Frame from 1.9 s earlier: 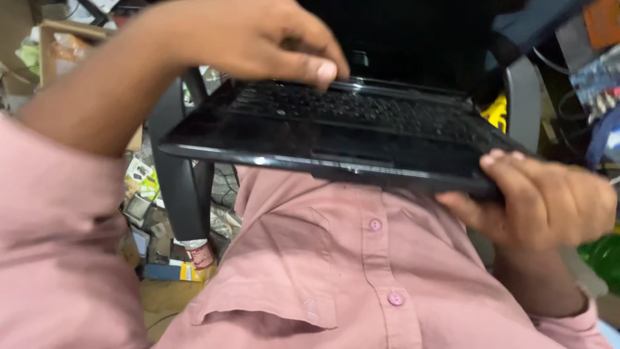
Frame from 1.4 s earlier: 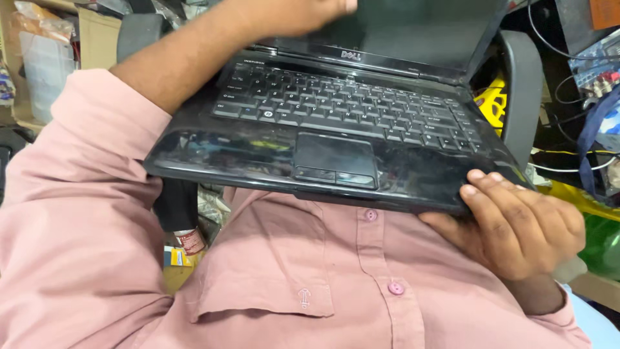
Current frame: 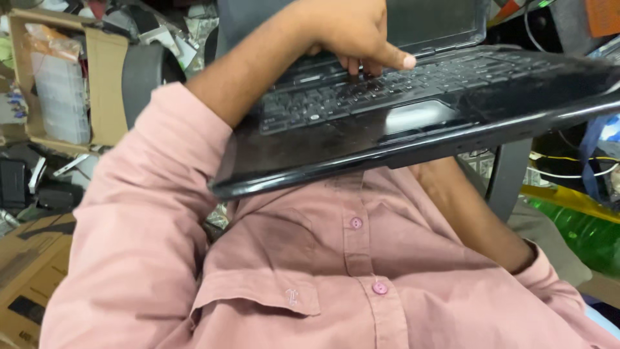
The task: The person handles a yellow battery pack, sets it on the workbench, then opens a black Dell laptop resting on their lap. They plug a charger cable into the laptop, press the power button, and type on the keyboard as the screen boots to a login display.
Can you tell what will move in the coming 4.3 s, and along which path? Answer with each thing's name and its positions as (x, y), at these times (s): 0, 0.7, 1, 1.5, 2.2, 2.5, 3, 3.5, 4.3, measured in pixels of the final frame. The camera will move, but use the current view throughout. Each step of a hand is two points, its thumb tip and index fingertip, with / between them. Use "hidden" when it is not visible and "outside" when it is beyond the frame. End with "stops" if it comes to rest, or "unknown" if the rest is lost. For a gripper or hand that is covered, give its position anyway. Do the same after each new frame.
black Dell laptop: (378, 78) (378, 131) (386, 135) (379, 135) (378, 125) (365, 121) (364, 113) (373, 94) (330, 86)
left hand: (406, 67)/(364, 71) (410, 55)/(358, 99) (409, 53)/(368, 105) (402, 47)/(360, 104) (410, 62)/(362, 102) (407, 59)/(364, 97) (417, 74)/(363, 96) (373, 53)/(373, 54) (268, 50)/(284, 44)
right hand: (377, 124)/(387, 114) (404, 206)/(413, 188) (399, 199)/(407, 179) (386, 202)/(393, 180) (398, 184)/(406, 159) (395, 168)/(403, 142) (414, 159)/(417, 131) outside (522, 59)/(522, 57)

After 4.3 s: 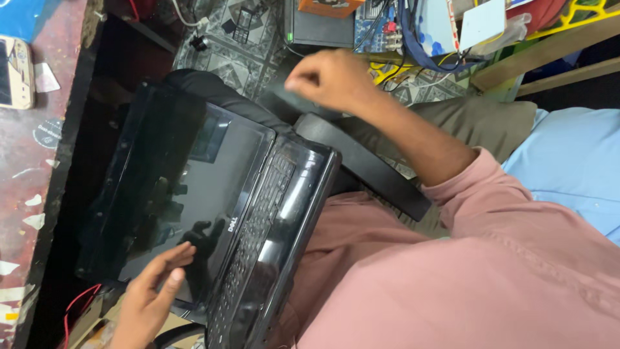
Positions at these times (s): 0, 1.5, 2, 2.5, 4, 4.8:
black charger cable: hidden hidden hidden (421, 17) (152, 103) (214, 198)
left hand: (183, 271)/(186, 247) (174, 262)/(171, 240) (133, 269)/(131, 243) (121, 274)/(126, 233) (149, 184)/(159, 164) (175, 298)/(162, 300)

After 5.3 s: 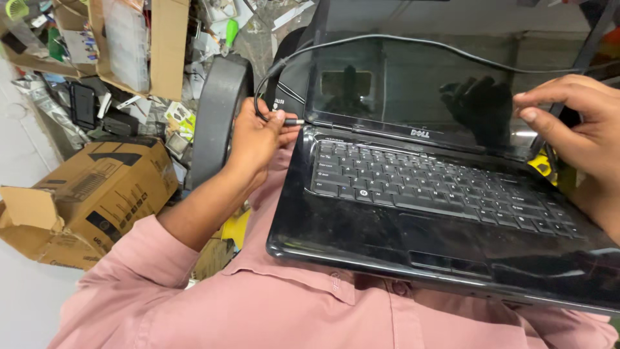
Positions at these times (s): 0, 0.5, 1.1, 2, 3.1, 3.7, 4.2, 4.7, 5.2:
left hand: (281, 112)/(269, 111) (278, 116)/(267, 116) (279, 119)/(268, 121) (273, 93)/(256, 53) (392, 156)/(395, 141) (390, 156)/(394, 145) (395, 134)/(388, 143) (392, 152)/(407, 150) (394, 150)/(403, 149)
right hand: (524, 110)/(523, 97) (526, 107)/(524, 92) (526, 107)/(524, 89) (573, 159)/(574, 141) (497, 120)/(483, 87) (497, 117)/(483, 85) (497, 116)/(484, 86) (486, 136)/(459, 115) (487, 132)/(457, 102)

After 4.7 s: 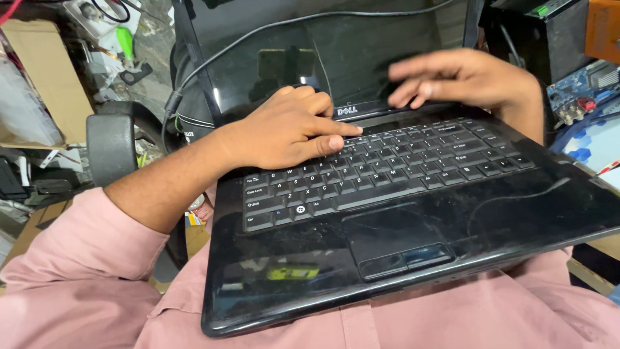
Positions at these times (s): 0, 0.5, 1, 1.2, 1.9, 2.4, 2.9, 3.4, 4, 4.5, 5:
left hand: (339, 147)/(355, 134) (341, 147)/(351, 136) (318, 162)/(331, 147) (325, 157)/(336, 144) (321, 156)/(333, 147) (329, 155)/(337, 141) (330, 168)/(339, 142) (326, 167)/(336, 142) (329, 157)/(339, 135) (330, 152)/(330, 122) (327, 154)/(326, 121)
right hand: (428, 93)/(396, 76) (427, 93)/(389, 66) (400, 126)/(368, 94) (401, 81)/(379, 51) (398, 75)/(378, 46) (410, 68)/(389, 43) (408, 68)/(387, 41) (404, 69)/(388, 81) (406, 69)/(386, 48) (404, 74)/(384, 43) (401, 73)/(381, 45)

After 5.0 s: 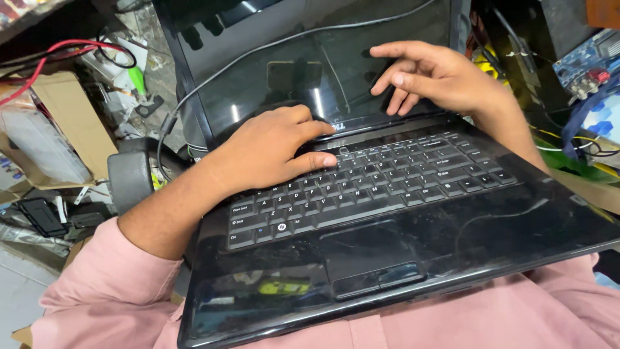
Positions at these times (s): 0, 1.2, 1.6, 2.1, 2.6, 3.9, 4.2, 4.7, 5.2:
left hand: (333, 165)/(329, 133) (330, 163)/(329, 129) (330, 162)/(328, 129) (330, 162)/(328, 129) (304, 160)/(313, 130) (304, 150)/(316, 128) (324, 146)/(330, 123) (319, 139)/(324, 121) (317, 131)/(321, 110)
right hand: (396, 78)/(374, 53) (394, 79)/(372, 52) (394, 79)/(371, 53) (394, 75)/(374, 78) (367, 92)/(362, 106) (388, 139)/(410, 140) (407, 90)/(437, 108) (406, 104)/(399, 115) (409, 110)/(370, 76)

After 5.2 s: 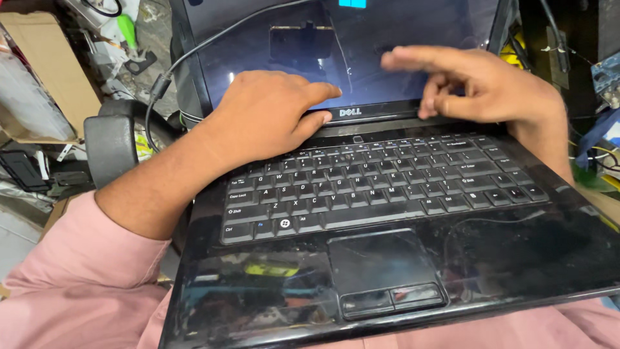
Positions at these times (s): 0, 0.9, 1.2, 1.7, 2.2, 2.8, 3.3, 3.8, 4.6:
left hand: (327, 117)/(334, 93) (316, 116)/(329, 109) (322, 121)/(341, 105) (330, 131)/(360, 85) (334, 123)/(340, 100) (337, 111)/(338, 70) (340, 111)/(337, 98) (334, 107)/(329, 86) (314, 100)/(316, 89)
right hand: (430, 104)/(394, 60) (428, 106)/(398, 52) (426, 105)/(397, 51) (425, 100)/(398, 48) (421, 99)/(394, 49) (419, 101)/(393, 51) (417, 99)/(393, 50) (407, 108)/(392, 97) (392, 82)/(371, 58)

